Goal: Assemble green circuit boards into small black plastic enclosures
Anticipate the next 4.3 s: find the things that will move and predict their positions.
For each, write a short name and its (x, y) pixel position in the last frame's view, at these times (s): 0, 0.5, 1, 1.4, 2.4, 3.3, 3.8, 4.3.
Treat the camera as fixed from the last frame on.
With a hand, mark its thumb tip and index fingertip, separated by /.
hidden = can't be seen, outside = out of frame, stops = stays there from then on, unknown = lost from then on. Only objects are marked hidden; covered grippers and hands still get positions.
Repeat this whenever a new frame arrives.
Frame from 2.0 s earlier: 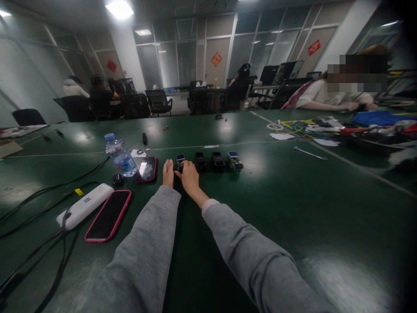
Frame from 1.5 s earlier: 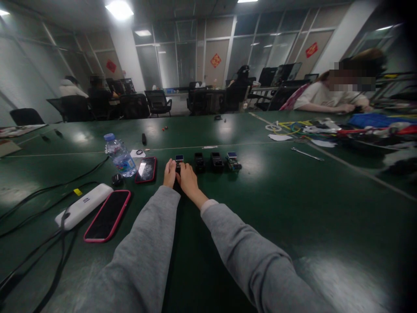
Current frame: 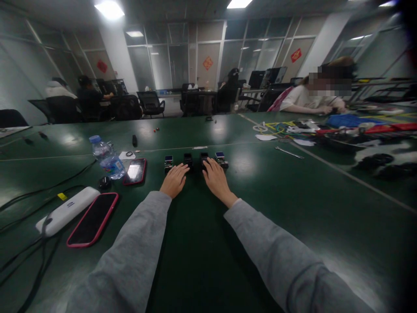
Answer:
left hand: (186, 178)/(191, 168) (187, 179)/(191, 168) (187, 179)/(192, 169) (188, 179)/(192, 169) (174, 173)/(166, 162) (185, 180)/(190, 168) stops
right hand: (206, 171)/(203, 161) (205, 172)/(204, 162) (205, 172)/(204, 162) (204, 174)/(204, 162) (198, 180)/(193, 167) (195, 182)/(191, 168) (195, 182)/(192, 168) (201, 174)/(202, 162)

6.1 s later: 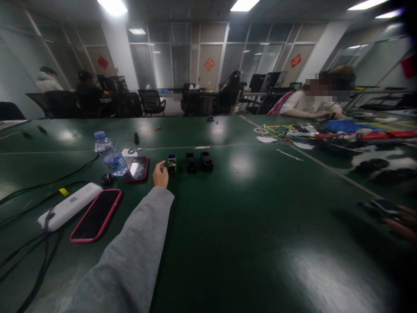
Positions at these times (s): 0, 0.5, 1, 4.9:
black plastic enclosure: (207, 161) (207, 161) (207, 161) (277, 187)

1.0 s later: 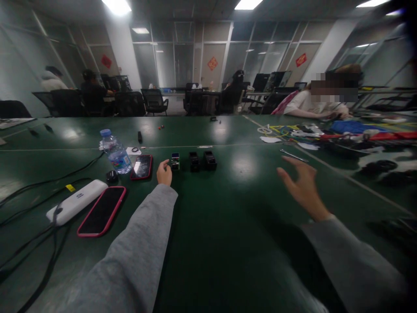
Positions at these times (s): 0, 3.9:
black plastic enclosure: (210, 160) (281, 187)
right hand: (282, 172)/(284, 159) (268, 185)/(267, 181)

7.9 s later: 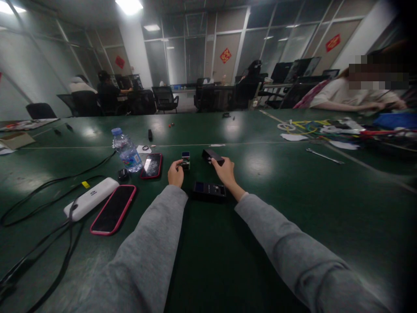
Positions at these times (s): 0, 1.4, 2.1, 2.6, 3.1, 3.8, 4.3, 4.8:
green circuit board with screen: (186, 160) (186, 160) (186, 160) (187, 160) (191, 160) (200, 163) stops
black plastic enclosure: (212, 158) hidden outside outside hidden hidden hidden hidden
left hand: (180, 167)/(182, 161) (179, 167)/(182, 161) (179, 169)/(183, 163) (182, 173)/(184, 166) (190, 175)/(195, 170) (185, 173)/(191, 169) stops

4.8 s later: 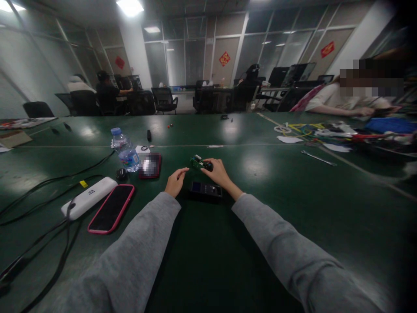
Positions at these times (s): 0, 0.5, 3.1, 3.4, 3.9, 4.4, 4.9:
green circuit board with screen: (201, 163) (201, 162) (343, 187) (229, 170) (211, 169) (205, 170) (201, 168)
black plastic enclosure: hidden hidden (348, 193) (229, 174) (211, 172) (208, 172) (204, 169)
left hand: (184, 173)/(189, 169) (184, 173)/(188, 168) (188, 172)/(191, 169) (187, 172)/(191, 170) (189, 173)/(192, 170) (197, 165)/(198, 162) (195, 163)/(194, 161)
right hand: (202, 169)/(204, 161) (208, 162)/(208, 161) (322, 189)/(336, 179) (228, 177)/(234, 165) (220, 169)/(218, 166) (213, 173)/(209, 167) (209, 171)/(205, 165)

